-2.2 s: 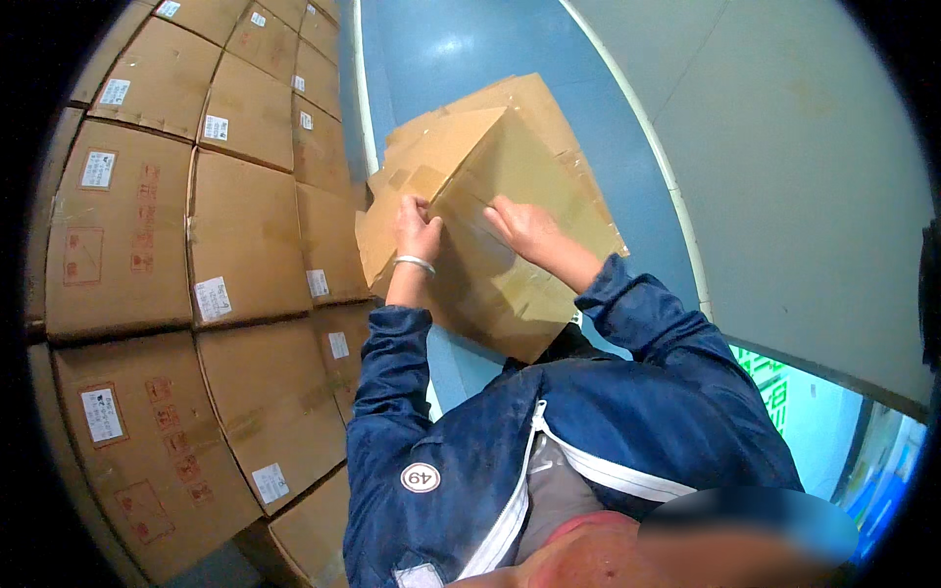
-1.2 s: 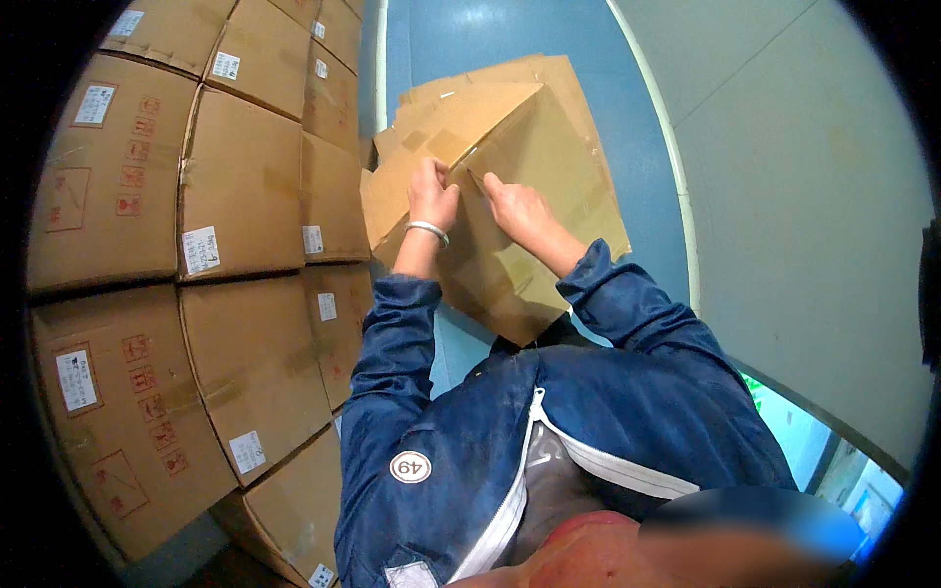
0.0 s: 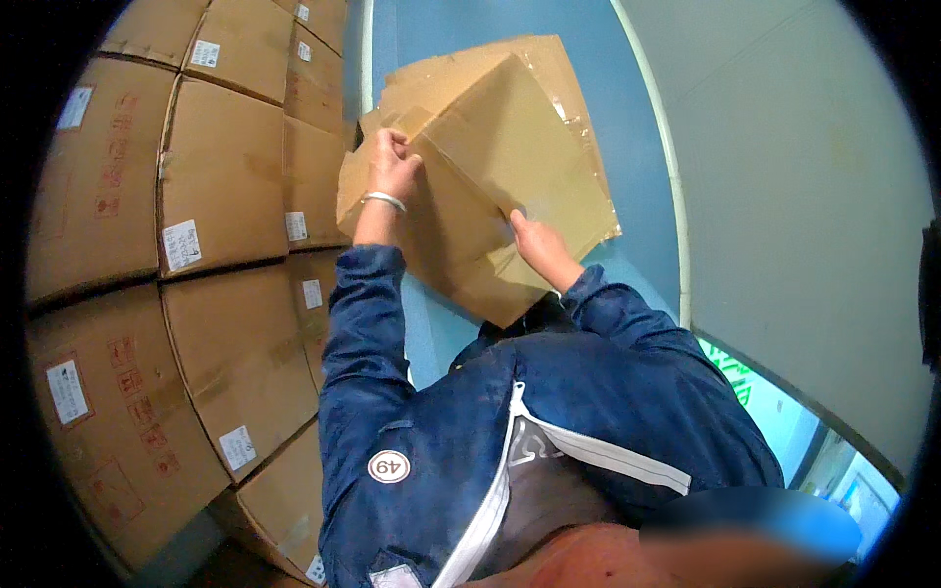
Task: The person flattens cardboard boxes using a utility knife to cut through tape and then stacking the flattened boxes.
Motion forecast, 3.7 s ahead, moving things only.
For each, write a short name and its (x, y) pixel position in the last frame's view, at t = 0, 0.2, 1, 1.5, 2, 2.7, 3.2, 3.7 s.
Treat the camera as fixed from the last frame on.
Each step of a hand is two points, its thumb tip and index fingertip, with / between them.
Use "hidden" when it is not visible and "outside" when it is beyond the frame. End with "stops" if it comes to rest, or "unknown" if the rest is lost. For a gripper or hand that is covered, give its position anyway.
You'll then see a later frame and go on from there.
brown cardboard box: (473, 188) (467, 185) (475, 183) (467, 175) (480, 181) (497, 202) (477, 244) (476, 239)
utility knife: (504, 218) (498, 218) (527, 247) (558, 273) (569, 254) (636, 184) (581, 197) (579, 214)
left hand: (418, 156)/(404, 139) (398, 149)/(383, 133) (380, 138)/(365, 123) (362, 130)/(358, 113) (390, 108)/(376, 111) (323, 224)/(319, 234) (363, 274)/(355, 281) (421, 254)/(417, 263)
right hand: (522, 230)/(521, 224) (517, 233)/(516, 227) (545, 262)/(542, 255) (564, 285)/(566, 283) (563, 254)/(557, 257) (635, 197)/(633, 205) (580, 203)/(576, 212) (577, 210)/(572, 221)

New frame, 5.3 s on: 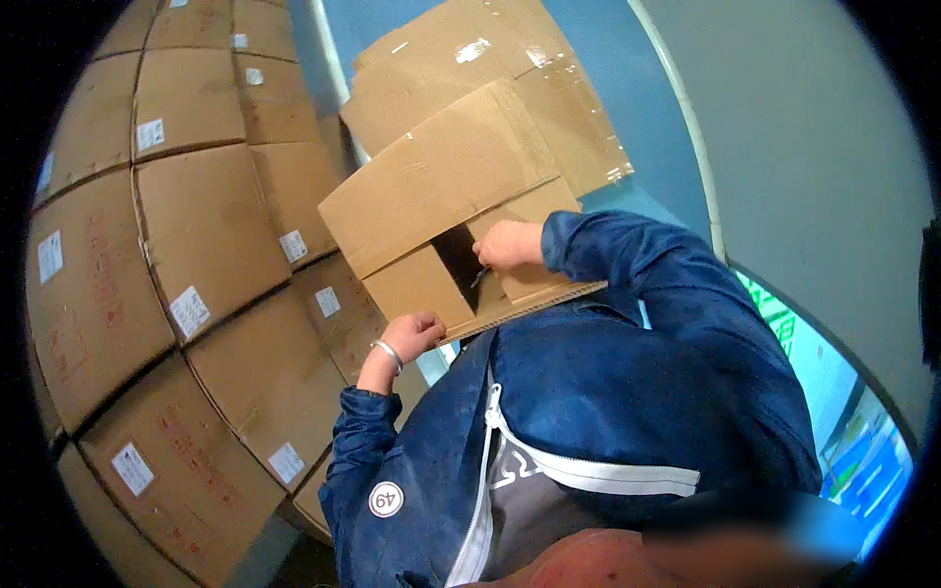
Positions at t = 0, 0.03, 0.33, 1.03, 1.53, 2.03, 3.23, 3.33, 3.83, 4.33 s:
brown cardboard box: (453, 220) (452, 221) (454, 228) (506, 195) (502, 150) (564, 153) (597, 192) (591, 189) (583, 105) (636, 173)
utility knife: (479, 275) (478, 275) (480, 291) (508, 284) (588, 193) hidden (560, 207) (550, 197) (707, 76) (792, 284)
left hand: (442, 326)/(440, 333) (442, 328)/(440, 334) (446, 344)/(452, 345) (484, 257)/(471, 250) (397, 244)/(395, 195) (431, 289)/(417, 232) (495, 283)/(513, 229) (502, 279)/(517, 220) (497, 166)/(469, 124) (504, 143)/(493, 131)
right hand: (495, 259)/(493, 259) (493, 261)/(492, 259) (491, 274)/(495, 269) (527, 271)/(531, 264) (613, 192)/(614, 177) (719, 153)/(722, 144) (536, 237)/(545, 209) (536, 221)/(548, 201) (678, 96)/(678, 79) (774, 271)/(771, 269)

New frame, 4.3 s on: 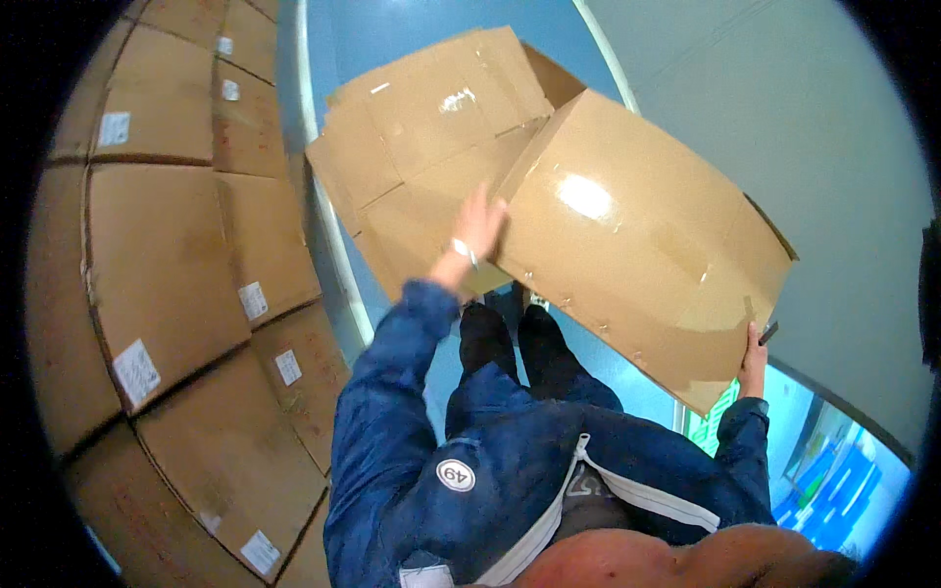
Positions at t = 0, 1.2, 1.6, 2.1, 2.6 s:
brown cardboard box: (632, 243) (583, 286) (605, 300) (574, 99) (470, 205)
utility knife: (767, 334) (751, 346) (785, 320) (889, 135) (635, 193)
left hand: (502, 205)/(487, 191) (408, 269)/(387, 283) (404, 294)/(389, 311) (170, 201)/(196, 228) (357, 338)/(352, 356)
right hand: (752, 324)/(747, 322) (734, 344)/(732, 343) (767, 320)/(767, 321) (869, 120)/(847, 120) (620, 192)/(625, 198)

